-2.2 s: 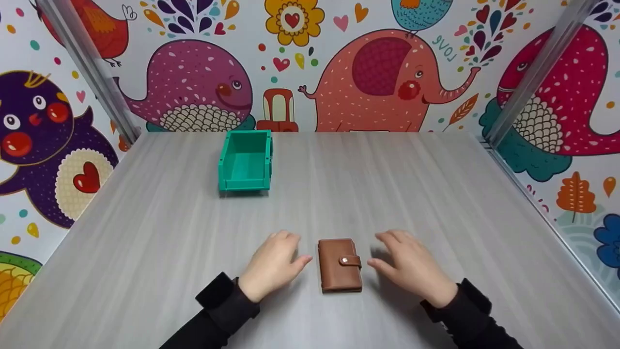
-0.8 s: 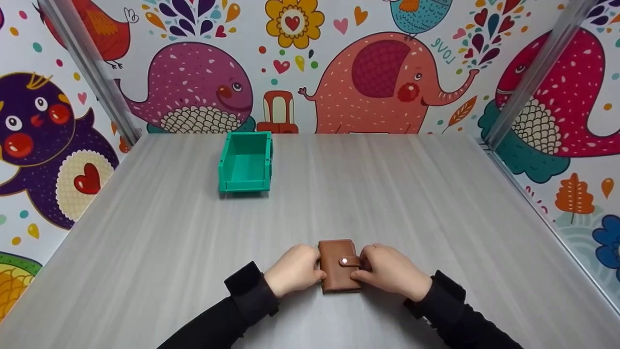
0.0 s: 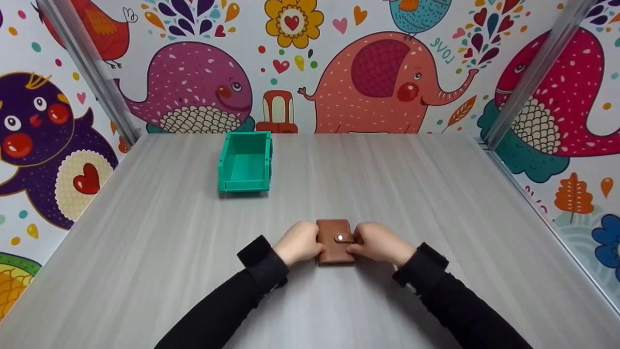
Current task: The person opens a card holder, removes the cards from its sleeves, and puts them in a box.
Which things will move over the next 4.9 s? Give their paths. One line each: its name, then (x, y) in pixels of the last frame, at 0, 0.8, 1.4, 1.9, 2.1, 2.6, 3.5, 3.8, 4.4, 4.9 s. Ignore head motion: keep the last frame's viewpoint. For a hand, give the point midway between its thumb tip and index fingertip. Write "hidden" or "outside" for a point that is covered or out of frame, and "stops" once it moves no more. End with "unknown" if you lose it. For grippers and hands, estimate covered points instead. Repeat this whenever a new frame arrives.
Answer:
brown leather card holder: (336, 241) (335, 224) stops
left hand: (319, 250) (321, 231) stops
right hand: (353, 251) (351, 234) (351, 232) (350, 225) (344, 220) stops

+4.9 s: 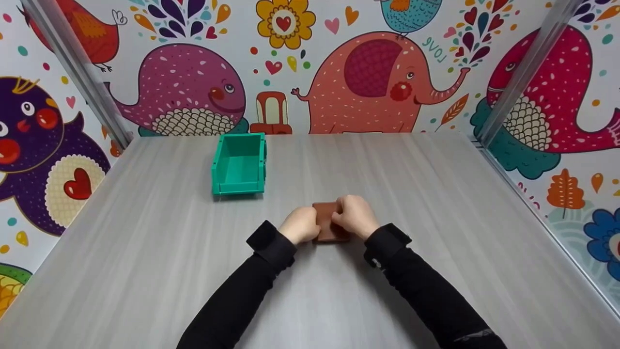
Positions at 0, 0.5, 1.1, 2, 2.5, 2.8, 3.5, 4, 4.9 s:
left hand: (315, 232) (316, 231) (316, 231) (316, 232) (316, 231) (315, 232) (316, 232) (325, 226) (346, 239)
right hand: (338, 220) (337, 220) (341, 216) (361, 216) (366, 220) stops

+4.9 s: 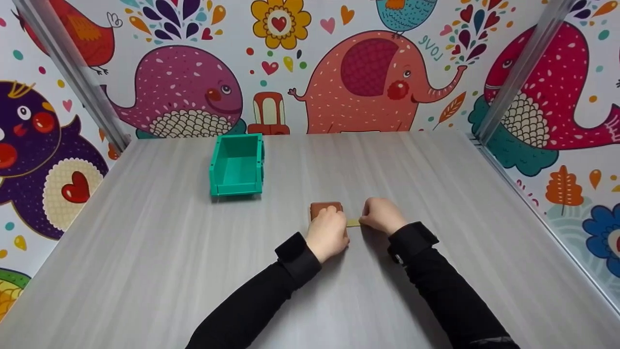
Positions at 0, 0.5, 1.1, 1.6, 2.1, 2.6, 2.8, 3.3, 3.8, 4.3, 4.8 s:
brown leather card holder: (328, 221) (328, 221) (328, 221) (331, 222) (328, 223) (325, 223) (323, 223) (320, 221) (317, 221) stops
left hand: (344, 239) (343, 234) (342, 230) (333, 223) (324, 226) (307, 222) (300, 224) (291, 224) (285, 218) (281, 227) (279, 238)

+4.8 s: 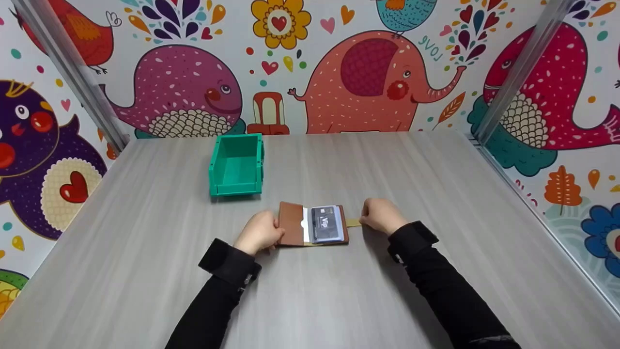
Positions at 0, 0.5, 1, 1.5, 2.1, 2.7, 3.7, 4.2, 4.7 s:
left hand: (279, 238) (279, 239) (278, 238) (276, 236) (277, 237) (279, 237) (282, 230) (301, 223) (311, 224)
right hand: (364, 223) (364, 223) (364, 223) (363, 223) (341, 216) (335, 230) stops

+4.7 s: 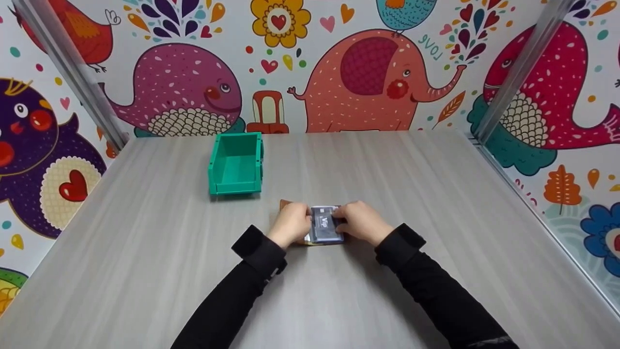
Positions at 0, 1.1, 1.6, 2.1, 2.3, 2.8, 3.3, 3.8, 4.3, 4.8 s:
black VIP card: (324, 223) (324, 223) (324, 223) (324, 223) (324, 223) (323, 222) (322, 223) (318, 223) (311, 222) (303, 222)
left hand: (310, 223) (311, 224) (310, 223) (311, 223) (313, 224) (312, 224) (310, 224) (306, 225) (298, 223) (290, 222)

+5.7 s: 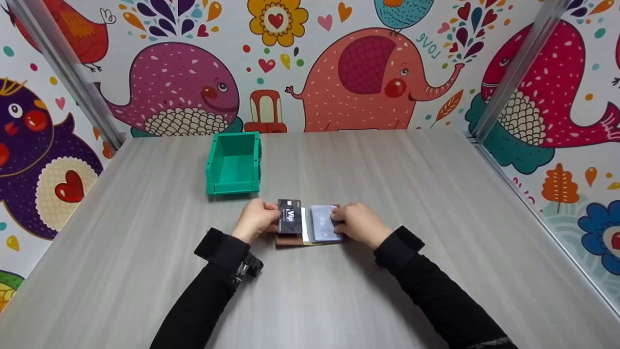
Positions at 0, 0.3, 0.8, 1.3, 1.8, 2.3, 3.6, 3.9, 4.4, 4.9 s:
black VIP card: (290, 216) (278, 210) (261, 199) (246, 183) (234, 171) (232, 164) (240, 172) stops
left hand: (276, 218) (265, 212) (250, 202) (230, 185) (220, 173) (217, 166) (229, 163) (239, 171) (264, 192) (272, 206)

